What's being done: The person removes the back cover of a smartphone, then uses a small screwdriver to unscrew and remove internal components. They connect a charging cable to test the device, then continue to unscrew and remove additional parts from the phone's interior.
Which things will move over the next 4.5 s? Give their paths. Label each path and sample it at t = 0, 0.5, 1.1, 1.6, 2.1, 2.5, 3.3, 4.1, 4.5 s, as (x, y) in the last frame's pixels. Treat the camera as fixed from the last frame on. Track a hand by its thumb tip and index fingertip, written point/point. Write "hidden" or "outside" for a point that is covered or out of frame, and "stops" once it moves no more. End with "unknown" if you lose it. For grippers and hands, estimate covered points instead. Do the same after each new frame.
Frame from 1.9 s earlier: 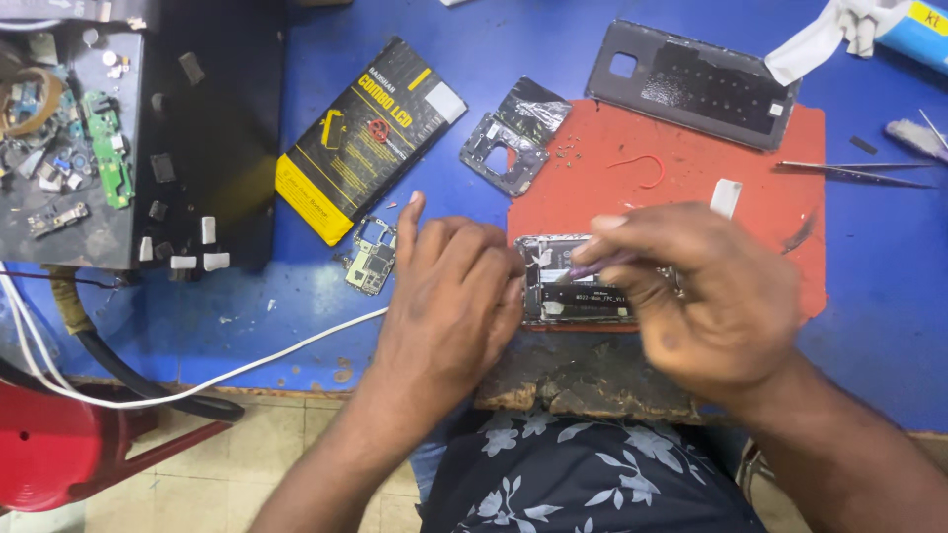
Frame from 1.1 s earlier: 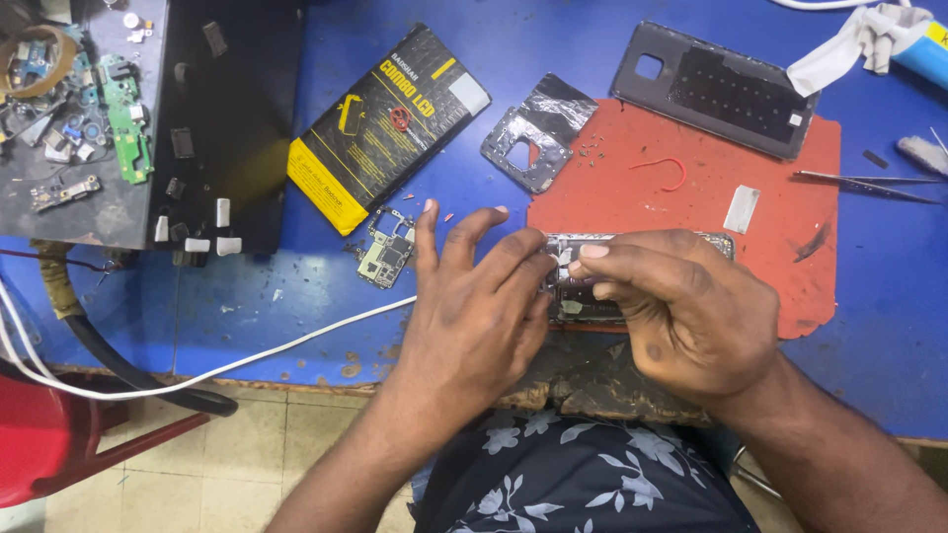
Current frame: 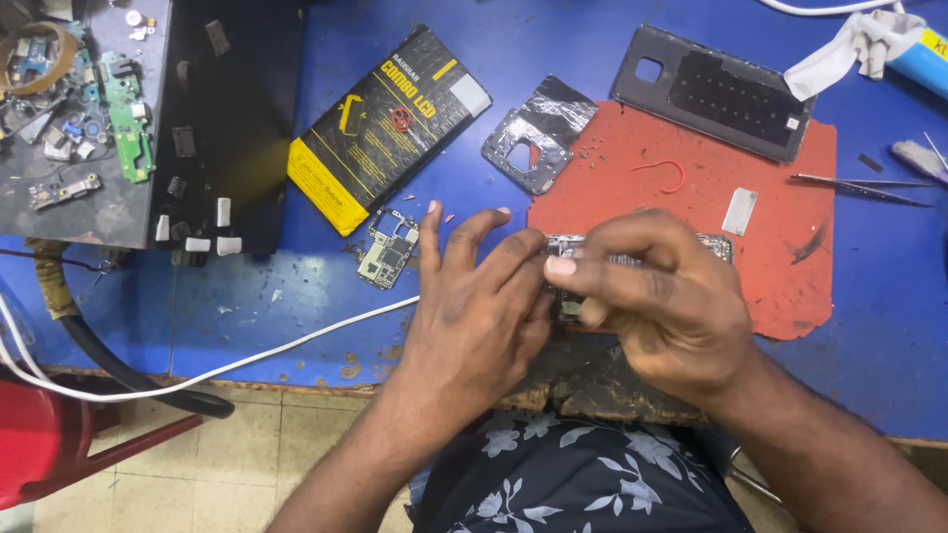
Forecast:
small purple screwdriver: hidden (588, 279) (856, 229) (868, 309) stops
red rotary tool with metal rod: hidden hidden outside outside (845, 317) (690, 381) (685, 394) (693, 402) (690, 404)
opened smartphone with exposed battery: (633, 278) (630, 282) (645, 271) (645, 271) (632, 274) (653, 253) stops
left hand: (539, 303)/(546, 257) (545, 303)/(552, 264) (590, 172)/(600, 161) (546, 253)/(551, 197) (550, 330)/(546, 214) (594, 345)/(583, 262) (586, 354)/(590, 287) (571, 355)/(597, 295) (576, 356)/(598, 294)
right hand: (600, 287)/(564, 270) (619, 279)/(607, 248) (850, 259)/(874, 237) outside unknown

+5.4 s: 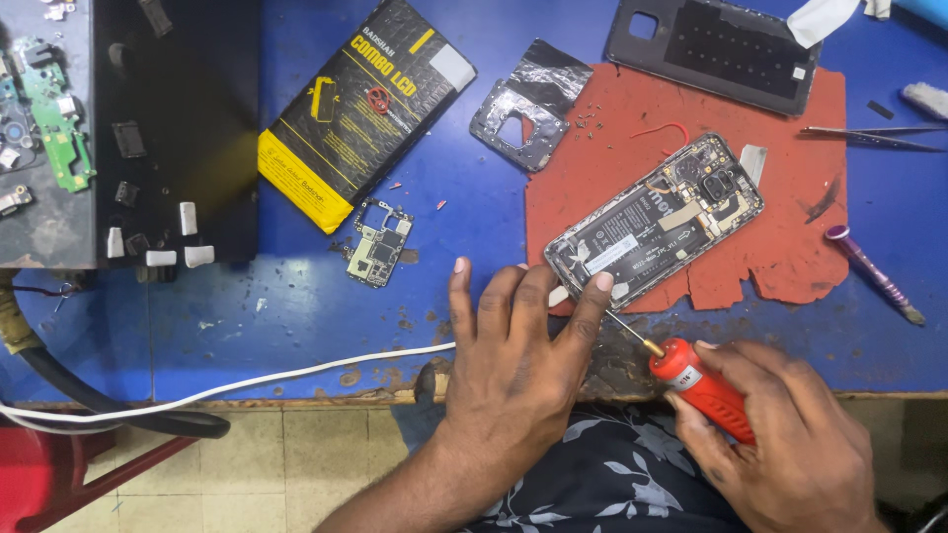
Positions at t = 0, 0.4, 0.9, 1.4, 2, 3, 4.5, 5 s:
red rotary tool with metal rod: (701, 388) (703, 390) (704, 392) (701, 396) (710, 401) (711, 413) (719, 426) (711, 421)
left hand: (584, 343)/(600, 275) (580, 342)/(599, 275) (580, 341)/(600, 276) (579, 341)/(600, 275) (590, 332)/(550, 239) (594, 332)/(543, 239) (591, 325)/(541, 239) (592, 323)/(542, 236)
right hand: (678, 405)/(720, 357) (680, 409)/(720, 357) (683, 415)/(721, 359) (682, 417)/(719, 364) (683, 420)/(723, 372) (688, 436)/(727, 384) stops

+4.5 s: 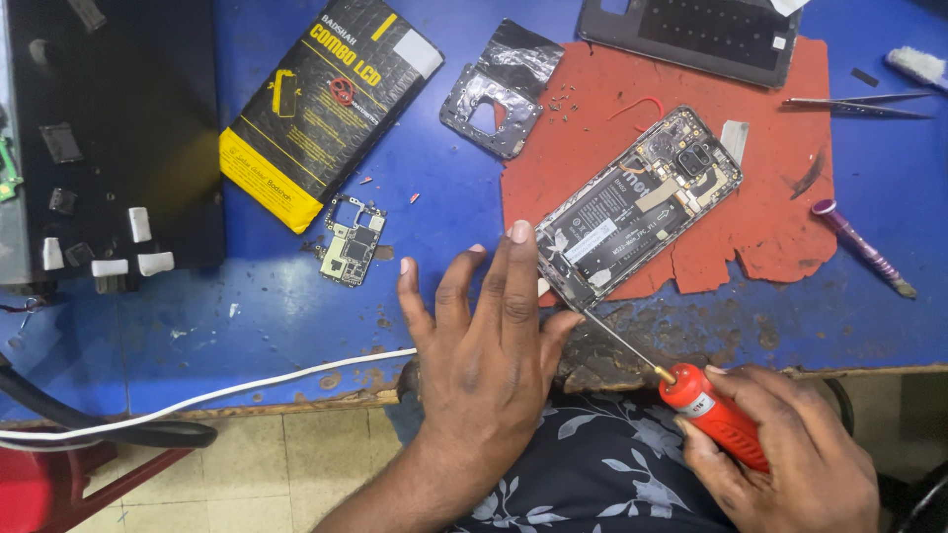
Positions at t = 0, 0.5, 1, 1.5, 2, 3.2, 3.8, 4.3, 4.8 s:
red rotary tool with metal rod: (711, 413) (702, 409) (698, 402) (697, 397) (679, 378) (683, 369) (716, 323) (749, 288) (751, 284)
opened smartphone with exposed battery: (637, 206) (639, 205) (638, 203) (635, 203) (634, 203) (623, 203) (622, 206) (618, 217) (618, 214)
left hand: (574, 316)/(516, 231) (575, 315)/(517, 228) (593, 319)/(525, 225) (593, 323)/(530, 231) (593, 322)/(528, 238) (593, 332)/(564, 263) (593, 332)/(566, 261) (594, 342)/(558, 263) (593, 341)/(560, 265)
right hand: (688, 433)/(725, 380) (683, 430)/(721, 377) (676, 422)/(711, 366) (676, 418)/(709, 362) (660, 406)/(693, 344) (665, 398)/(692, 332) (701, 355)/(734, 287) (730, 312)/(760, 245) (737, 312)/(763, 244)

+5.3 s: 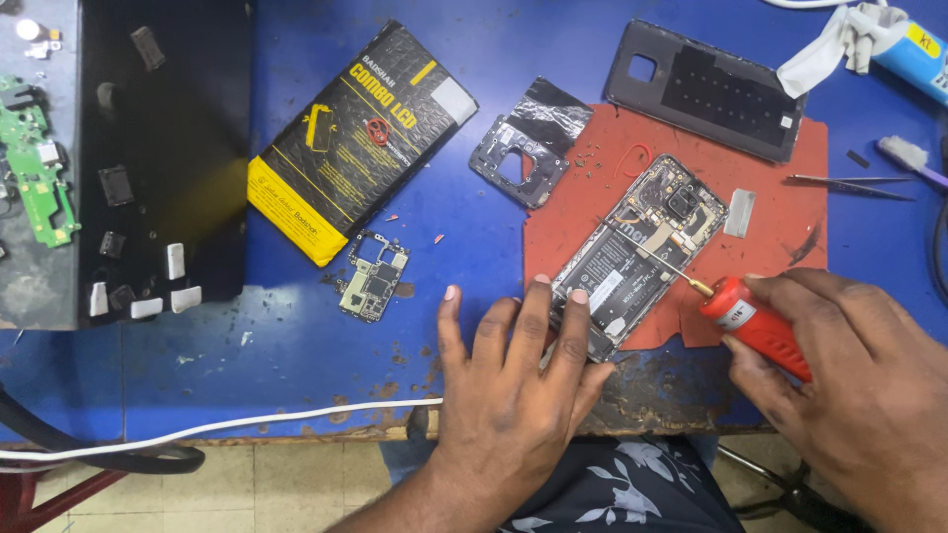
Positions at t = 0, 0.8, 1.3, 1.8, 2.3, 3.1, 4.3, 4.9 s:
red rotary tool with metal rod: (754, 326) (746, 328) (751, 331) (750, 334) (745, 339) (737, 345) (732, 350) (732, 354)
right hand: (738, 350)/(766, 285) (731, 355)/(758, 289) (734, 355)/(760, 287) (737, 359)/(761, 290) (730, 363)/(753, 294) (724, 372)/(744, 304) (719, 379)/(741, 314) (721, 387)/(739, 318)

